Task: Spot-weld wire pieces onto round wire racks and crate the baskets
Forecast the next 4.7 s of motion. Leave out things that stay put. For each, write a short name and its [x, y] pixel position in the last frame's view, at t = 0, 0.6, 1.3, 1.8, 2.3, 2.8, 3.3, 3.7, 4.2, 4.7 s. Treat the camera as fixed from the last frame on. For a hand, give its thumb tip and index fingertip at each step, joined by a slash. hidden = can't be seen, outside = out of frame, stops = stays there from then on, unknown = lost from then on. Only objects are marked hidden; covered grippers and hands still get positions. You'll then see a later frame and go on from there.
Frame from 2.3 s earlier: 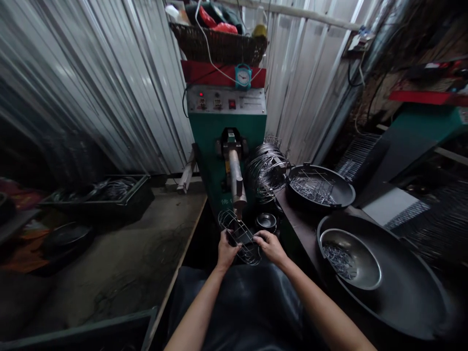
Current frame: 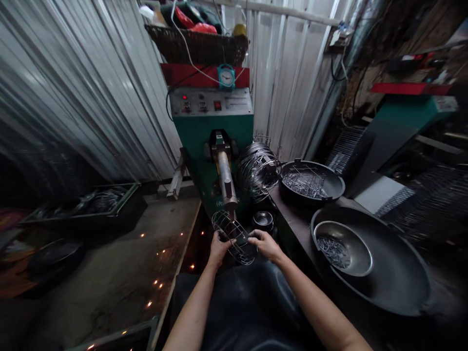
right hand: [249, 239]/[248, 239] [247, 239]/[244, 239] [251, 243]/[250, 245] [246, 234]/[245, 235] [247, 240]/[247, 241] [239, 226]/[239, 228] [240, 229]/[241, 232] [247, 245]/[247, 244] [244, 233]/[244, 235] [245, 237]/[245, 237]

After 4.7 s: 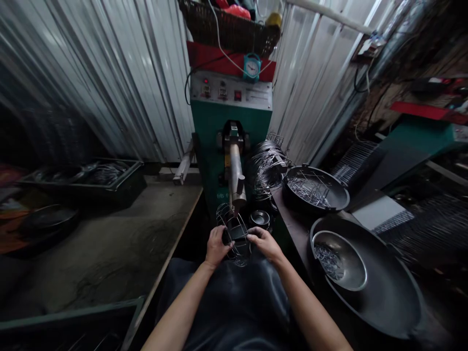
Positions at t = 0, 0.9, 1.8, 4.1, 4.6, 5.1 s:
left hand: [232, 239]/[227, 228] [235, 240]/[227, 228] [235, 233]/[223, 228] outside outside outside
right hand: [246, 234]/[246, 233] [263, 249]/[261, 248] [263, 248]/[261, 248] unknown

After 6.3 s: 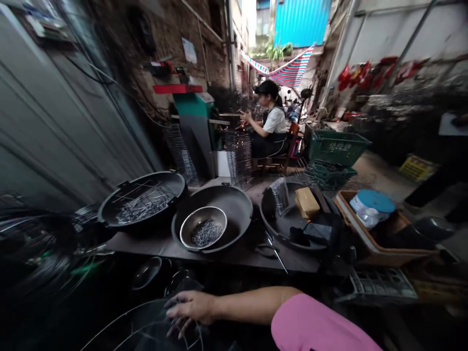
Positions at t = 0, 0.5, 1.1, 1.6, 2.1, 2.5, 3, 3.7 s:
handful of short wire pieces: hidden hidden hidden [196, 232] [202, 228] [189, 236] outside hidden
right hand: [159, 323]/[162, 316] [158, 331]/[155, 316] [199, 242]/[199, 221] [200, 236]/[199, 229] [199, 223]/[201, 220] [188, 235]/[188, 232] outside unknown

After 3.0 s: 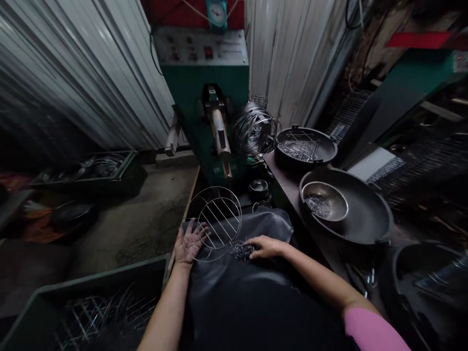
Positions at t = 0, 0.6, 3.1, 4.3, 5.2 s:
round wire rack with parallel bars: [216, 223] [211, 223] [246, 212] stops
large wire ring: hidden hidden [279, 174] [311, 183] [258, 211]
left hand: [181, 229]/[195, 219] [174, 228]/[186, 218] [227, 214]/[223, 210] [226, 214]/[221, 210] [218, 207]/[226, 210]

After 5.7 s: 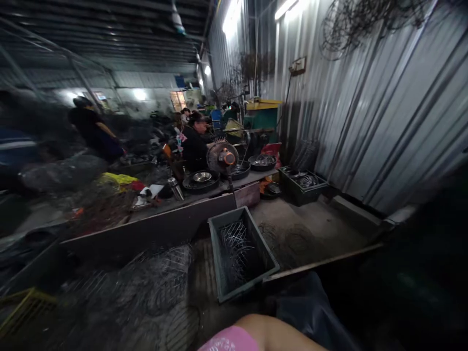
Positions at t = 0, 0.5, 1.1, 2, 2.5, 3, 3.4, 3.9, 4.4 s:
large wire ring: outside outside outside outside outside outside outside outside [426, 338]

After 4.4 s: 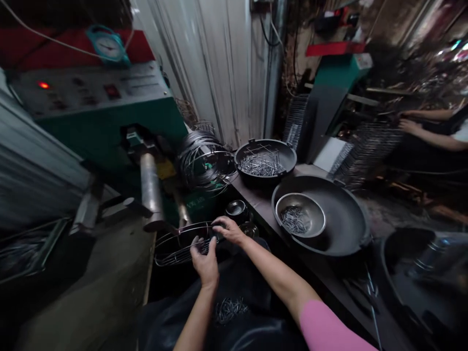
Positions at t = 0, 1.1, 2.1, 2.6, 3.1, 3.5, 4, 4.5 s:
round wire rack with parallel bars: [184, 246] [190, 249] [190, 243] [197, 235] [163, 274] [179, 261] [183, 249] [184, 245]
large wire ring: [184, 237] [192, 238] [188, 235] [195, 229] [161, 267] [178, 254] [181, 244] [183, 240]
dark metal pliers: [356, 293] [356, 293] [354, 270] [293, 253] [221, 233] [201, 242] [198, 235] [198, 228]
left hand: [213, 238]/[201, 236] [216, 243]/[203, 238] [219, 237]/[213, 236] [215, 237]/[212, 232] [184, 271]/[180, 269] [196, 261]/[190, 260] [196, 252]/[192, 252] [196, 247]/[193, 247]
right hand: [213, 228]/[213, 224] [219, 231]/[218, 226] [358, 265]/[353, 266] unknown

